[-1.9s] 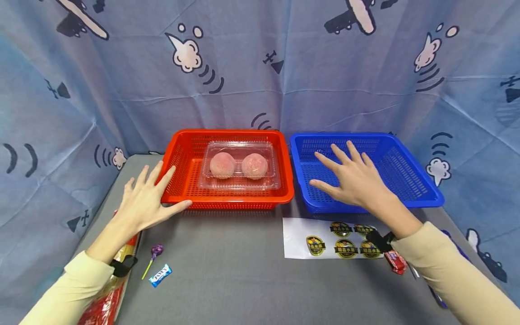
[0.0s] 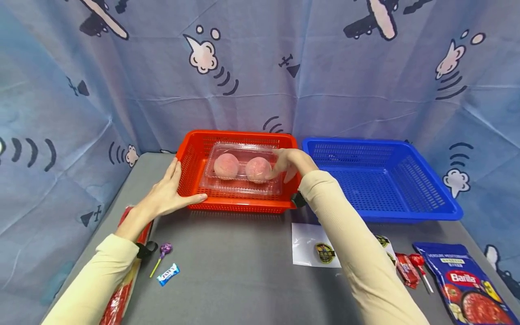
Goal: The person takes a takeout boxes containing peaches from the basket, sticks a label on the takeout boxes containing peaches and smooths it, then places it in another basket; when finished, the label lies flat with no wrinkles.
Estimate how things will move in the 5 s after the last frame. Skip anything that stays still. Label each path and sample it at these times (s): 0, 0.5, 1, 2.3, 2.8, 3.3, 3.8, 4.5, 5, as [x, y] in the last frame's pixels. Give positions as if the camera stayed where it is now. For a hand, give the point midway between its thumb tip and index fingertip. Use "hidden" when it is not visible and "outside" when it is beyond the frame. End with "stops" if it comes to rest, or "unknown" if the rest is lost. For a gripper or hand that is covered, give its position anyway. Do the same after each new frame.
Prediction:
clear plastic box with two peaches: [243, 168] [240, 167] [236, 163] [232, 148] [244, 167] [246, 216] [246, 240] [248, 247] [249, 244]
right hand: [278, 164] [280, 167] [274, 157] [283, 143] [307, 165] [314, 204] [308, 234] [304, 245] [301, 245]

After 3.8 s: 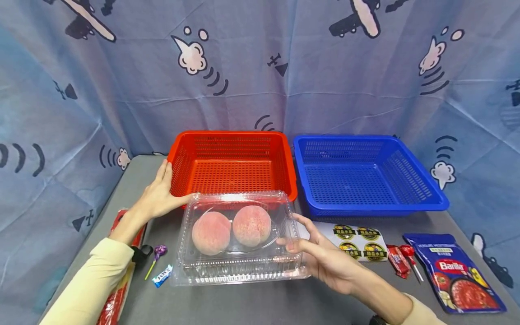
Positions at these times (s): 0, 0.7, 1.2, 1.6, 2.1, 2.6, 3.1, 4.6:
left hand: [192, 176] [193, 176] [192, 175] [195, 175] [198, 186] [212, 221] [224, 235] [228, 237]
right hand: [299, 229] [297, 241] [294, 241] [294, 240] [303, 230] [316, 235] [318, 246] [318, 249]

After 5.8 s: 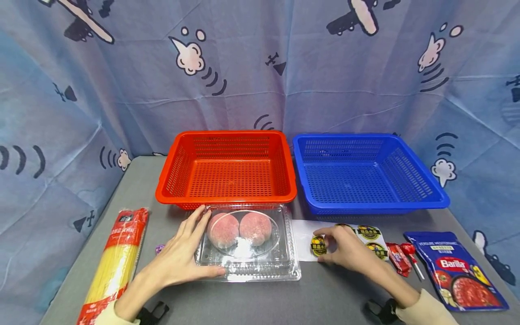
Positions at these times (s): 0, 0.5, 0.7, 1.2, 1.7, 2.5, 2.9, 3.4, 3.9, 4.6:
round black and gold label sticker: [318, 246] [308, 232] [296, 230] [258, 228] [239, 229] [241, 230] [237, 233] [237, 234] [239, 235] [242, 230]
right hand: [323, 247] [312, 233] [300, 230] [265, 231] [253, 239] [246, 232] [242, 234] [239, 236] [240, 234] [252, 231]

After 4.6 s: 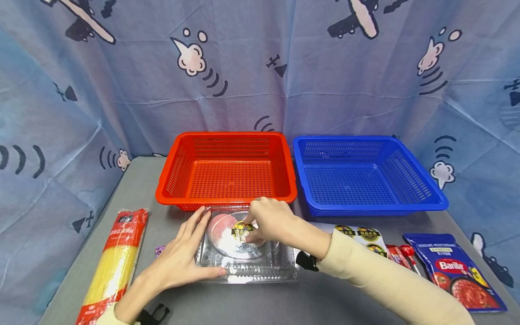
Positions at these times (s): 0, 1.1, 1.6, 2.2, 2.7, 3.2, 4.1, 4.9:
clear plastic box with two peaches: [244, 244] [244, 244] [244, 244] [244, 244] [244, 244] [244, 243] [247, 245] [294, 236]
round black and gold label sticker: [242, 231] [243, 231] [244, 231] [244, 231] [244, 231] [243, 231] [247, 231] [289, 221]
left hand: [229, 238] [228, 239] [228, 239] [227, 237] [218, 228] [213, 230] [217, 235] [251, 226]
right hand: [253, 232] [274, 238] [266, 238] [284, 216] [366, 184] [427, 187] [432, 193] [433, 192]

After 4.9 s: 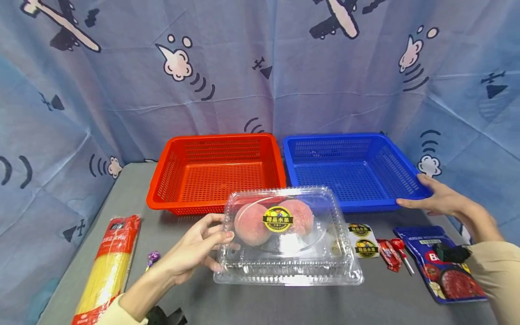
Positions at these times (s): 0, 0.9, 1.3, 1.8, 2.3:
clear plastic box with two peaches: [284, 234] [333, 161] [348, 169] [342, 175] [343, 176]
round black and gold label sticker: [278, 219] [331, 148] [350, 157] [346, 167] [343, 169]
left hand: [241, 226] [301, 160] [322, 165] [319, 167] [327, 169]

